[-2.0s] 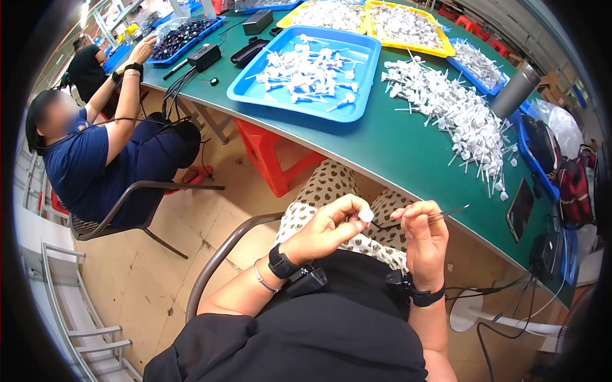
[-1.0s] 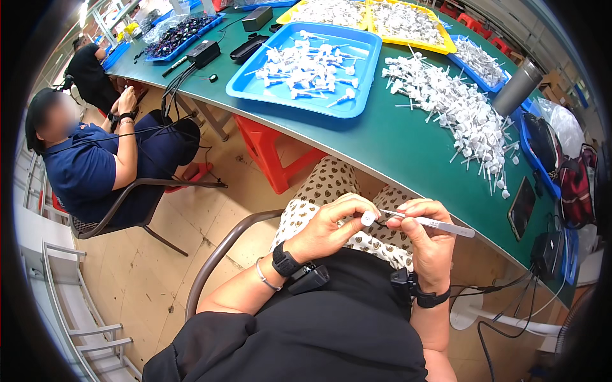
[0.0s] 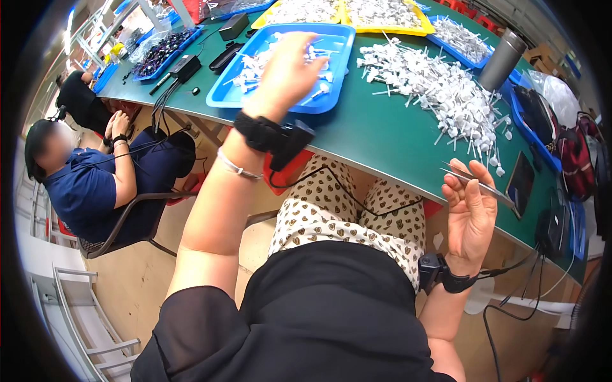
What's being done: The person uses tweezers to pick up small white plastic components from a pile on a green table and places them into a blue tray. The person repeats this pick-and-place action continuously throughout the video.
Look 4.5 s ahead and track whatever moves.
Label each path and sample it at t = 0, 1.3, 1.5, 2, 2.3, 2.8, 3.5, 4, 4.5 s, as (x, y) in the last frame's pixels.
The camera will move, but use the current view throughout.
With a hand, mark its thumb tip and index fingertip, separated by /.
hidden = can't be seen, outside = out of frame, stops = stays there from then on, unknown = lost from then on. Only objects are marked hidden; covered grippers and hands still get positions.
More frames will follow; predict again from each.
metal tweezers: (478, 185) (510, 365) (486, 364) (467, 180) (457, 177) (427, 205) (437, 193) (428, 203) (423, 209)
white plastic stemmed component: hidden (354, 133) (357, 125) (361, 143) (375, 185) (373, 203) (371, 189) (372, 198) (372, 202)
left hand: (326, 59)/(317, 33) (349, 125)/(354, 121) (357, 127)/(359, 114) (369, 149)/(372, 132) (378, 190)/(382, 188) (375, 206)/(383, 201) (373, 200)/(383, 200) (371, 207)/(378, 202) (369, 208)/(376, 202)
right hand: (475, 183)/(470, 161) outside outside (453, 174)/(448, 153) (437, 171)/(436, 168) (400, 206)/(400, 192) (419, 190)/(417, 179) (402, 200)/(400, 190) (393, 205)/(392, 197)

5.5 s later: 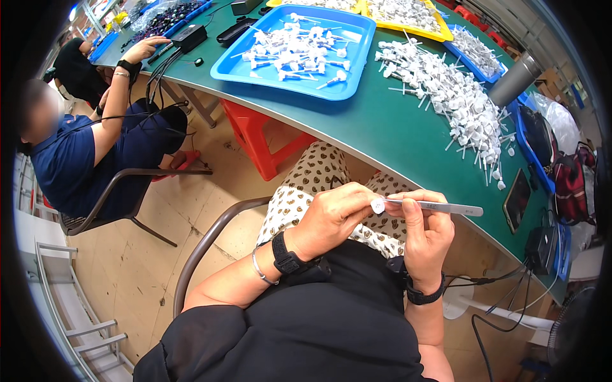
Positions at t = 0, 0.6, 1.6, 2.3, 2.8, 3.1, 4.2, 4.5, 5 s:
right hand: (406, 200)/(403, 196) (402, 204)/(400, 202) (398, 204)/(395, 199) stops

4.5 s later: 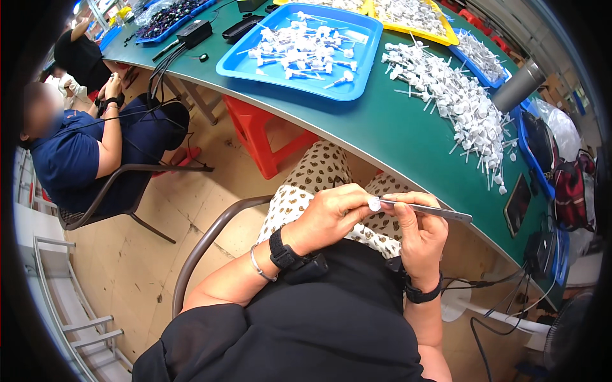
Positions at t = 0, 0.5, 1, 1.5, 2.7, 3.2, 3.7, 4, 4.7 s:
metal tweezers: (426, 209) (426, 208) (428, 208) (434, 208) (476, 208) (497, 211) (497, 211) (466, 204) (444, 219)
white plastic stemmed component: (374, 203) (375, 205) (377, 205) (380, 206) (331, 46) hidden hidden hidden hidden
white plastic stemmed component: hidden hidden hidden hidden hidden hidden hidden (395, 145) (391, 196)
left hand: (370, 209)/(377, 201) (369, 209)/(377, 202) (372, 210)/(379, 202) (374, 211)/(383, 205) (334, 62)/(339, 54) (427, 96)/(426, 88) (443, 89)/(440, 82) (401, 158)/(406, 149) (385, 204)/(391, 193)
right hand: (396, 205)/(395, 196) (398, 202)/(395, 196) (401, 201)/(398, 198) (406, 204)/(402, 200) (463, 201)/(462, 189) (488, 201)/(485, 192) (490, 201)/(487, 191) (459, 199)/(455, 186) (418, 206)/(417, 198)

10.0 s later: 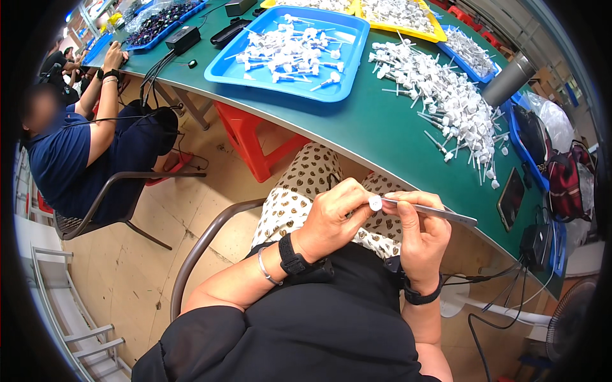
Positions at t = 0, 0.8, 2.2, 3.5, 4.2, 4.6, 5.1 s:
metal tweezers: (429, 210) (426, 220) (413, 226) (423, 212) (418, 219) (417, 223) (428, 211)
right hand: (400, 202)/(397, 198) (392, 210)/(397, 201) (383, 211)/(388, 206) (390, 204)/(392, 196) (384, 204)/(389, 198) (384, 209)/(391, 204) (401, 204)/(404, 194)

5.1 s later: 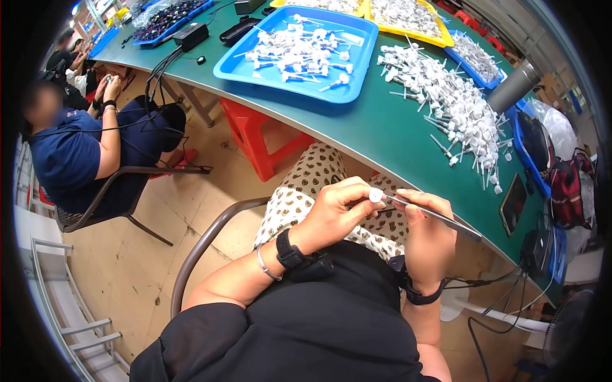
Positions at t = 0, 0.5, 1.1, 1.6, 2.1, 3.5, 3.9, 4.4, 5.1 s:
metal tweezers: (432, 214) (426, 215) (424, 218) (427, 208) (427, 208) (431, 207) (434, 204) (438, 202) (453, 205)
white plastic stemmed component: (376, 196) (378, 197) (377, 198) (377, 198) (377, 198) (371, 193) (373, 185) (377, 174) (373, 191)
left hand: (377, 202)/(382, 200) (380, 203)/(382, 201) (380, 207)/(386, 204) (378, 204)/(384, 202) (374, 204)/(381, 200) (374, 200)/(379, 198) (375, 196)/(376, 196) (382, 172)/(382, 190) (371, 199)/(380, 193)
right hand: (406, 206)/(410, 197) (395, 204)/(398, 196) (394, 206)/(399, 199) (404, 204)/(402, 195) (405, 201)/(401, 193) (407, 202)/(406, 193) (414, 198)/(415, 189) (420, 196)/(419, 188) (441, 199)/(439, 187)

